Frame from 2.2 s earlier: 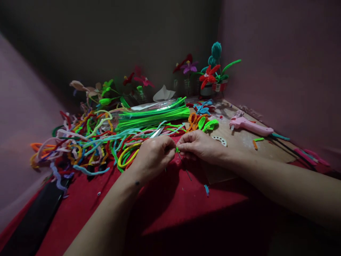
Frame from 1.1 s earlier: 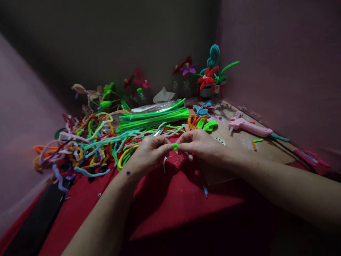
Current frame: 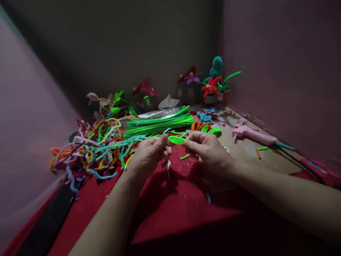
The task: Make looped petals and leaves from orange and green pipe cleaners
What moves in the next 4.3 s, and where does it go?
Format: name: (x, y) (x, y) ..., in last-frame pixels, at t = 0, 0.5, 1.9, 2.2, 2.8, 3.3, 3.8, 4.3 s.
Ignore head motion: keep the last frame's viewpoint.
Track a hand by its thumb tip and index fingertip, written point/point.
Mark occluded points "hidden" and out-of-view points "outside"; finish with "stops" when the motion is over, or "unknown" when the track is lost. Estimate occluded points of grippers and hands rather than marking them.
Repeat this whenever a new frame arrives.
green pipe cleaner leaf: (177, 141) (178, 145) (181, 141) (181, 141) (181, 144) (181, 144) (181, 148) (180, 145)
left hand: (168, 136)/(172, 147) (177, 139)/(175, 150) (181, 147)/(179, 149) (181, 148)/(180, 149) (183, 150)/(179, 152) (185, 151)/(180, 153) (185, 155)/(181, 158) (181, 148)/(178, 150)
right hand: (182, 142)/(189, 149) (178, 149)/(186, 157) (181, 147)/(184, 150) (182, 148)/(183, 150) (183, 153)/(182, 155) (184, 154)/(185, 156) (185, 157)/(187, 159) (183, 155)/(188, 155)

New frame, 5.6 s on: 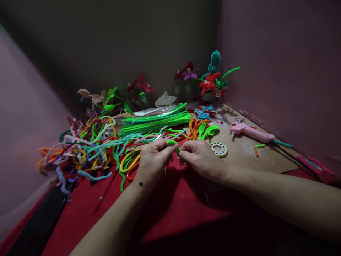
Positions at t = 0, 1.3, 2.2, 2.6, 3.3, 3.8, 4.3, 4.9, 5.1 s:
green pipe cleaner leaf: (174, 144) (178, 153) (175, 154) (175, 152) (175, 151) (176, 150) (180, 144) stops
left hand: (178, 145)/(175, 158) (176, 144)/(177, 148) (174, 144)/(173, 151) (181, 148)/(177, 154) (176, 141)/(173, 150) (177, 140)/(175, 149) (185, 148)/(180, 159) (180, 146)/(177, 155) (181, 147)/(177, 156)
right hand: (179, 152)/(183, 161) (177, 159)/(184, 163) (174, 161)/(182, 167) (178, 161)/(182, 166) (174, 150)/(176, 160) (175, 147)/(178, 156) (180, 135)/(178, 138) (182, 136)/(184, 144) (181, 134)/(184, 142)

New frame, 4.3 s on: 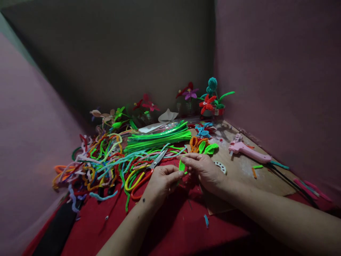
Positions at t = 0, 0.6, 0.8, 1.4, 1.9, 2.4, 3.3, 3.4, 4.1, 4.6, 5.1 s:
green pipe cleaner leaf: (182, 167) (181, 165) (181, 165) (181, 166) (180, 167) (176, 160) (182, 164) (183, 164) (182, 168) (180, 164) (181, 166)
left hand: (186, 171)/(181, 182) (182, 168)/(179, 177) (182, 169)/(179, 178) (182, 170)/(178, 180) (182, 169)/(177, 180) (177, 166)/(176, 171) (182, 171)/(182, 178) (181, 171)/(182, 179) (180, 172)/(179, 181) stops
right hand: (181, 160)/(179, 161) (183, 159)/(186, 166) (183, 158)/(185, 164) (181, 163)/(186, 168) (183, 161)/(183, 170) (185, 155)/(185, 164) (186, 165)/(183, 168) (186, 166)/(185, 169) (184, 165)/(179, 168) (184, 158)/(179, 159) (180, 162)/(178, 157)

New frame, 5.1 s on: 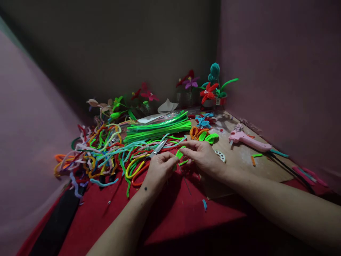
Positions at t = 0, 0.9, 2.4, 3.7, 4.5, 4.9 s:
green pipe cleaner leaf: (180, 154) (182, 154) (209, 135) (208, 139) (206, 125) (213, 125)
green pipe cleaner leaf: (202, 137) (202, 137) (202, 137) (202, 137) (197, 121) (203, 122)
left hand: (179, 158)/(176, 167) (183, 158)/(179, 167) (202, 143)/(199, 147) (205, 149)/(200, 143) (204, 137)/(195, 132) (209, 138)/(201, 132)
right hand: (180, 150)/(177, 145) (184, 150)/(179, 150) (173, 197)/(172, 197) (174, 200)/(173, 200) (174, 197)/(174, 199) (174, 197)/(174, 198)

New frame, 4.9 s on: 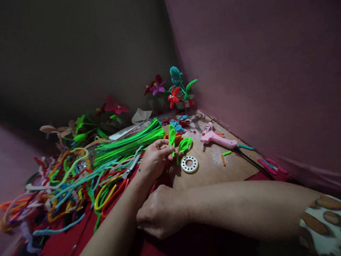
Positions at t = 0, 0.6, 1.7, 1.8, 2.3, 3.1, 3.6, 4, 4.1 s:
green pipe cleaner leaf: (172, 137) (162, 134) (163, 136) (164, 137) (174, 147) (172, 149) stops
green pipe cleaner leaf: (171, 131) (160, 126) (161, 129) (162, 130) (172, 138) stops
left hand: (176, 149)/(169, 142) (167, 145)/(159, 140) (167, 146)/(159, 142) (168, 146)/(161, 143) (168, 150)/(167, 149) (91, 174)/(97, 171) (126, 161)/(131, 160) (116, 163)/(121, 159) (113, 164)/(117, 158)
right hand: (142, 228)/(146, 226) (142, 227)/(145, 225) (143, 228)/(146, 227) (142, 227)/(146, 227) (142, 229)/(146, 227) (133, 213)/(144, 218) (134, 210)/(143, 210) stops

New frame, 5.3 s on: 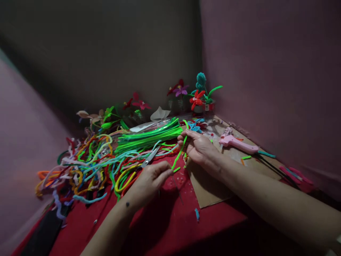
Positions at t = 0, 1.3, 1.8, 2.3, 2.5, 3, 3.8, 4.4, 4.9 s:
long green pipe cleaner: (183, 147) (181, 153) (182, 137) (182, 130) (179, 137) (156, 146) (146, 157) (146, 156) (154, 158)
left hand: (174, 171)/(170, 181) (160, 181)/(150, 192) (150, 164)/(154, 172) (158, 167)/(159, 171) (157, 164)/(156, 151) (137, 151)/(142, 152) (148, 156)/(153, 159) (146, 153)/(152, 152) (160, 158)/(162, 154)
right hand: (184, 131)/(184, 134) (208, 107)/(210, 109) (211, 105)/(209, 108) (174, 137)/(174, 139) (173, 141)/(172, 139) (182, 131)/(182, 132) (183, 134)/(183, 135) (176, 140)/(174, 135) (169, 147)/(169, 148)

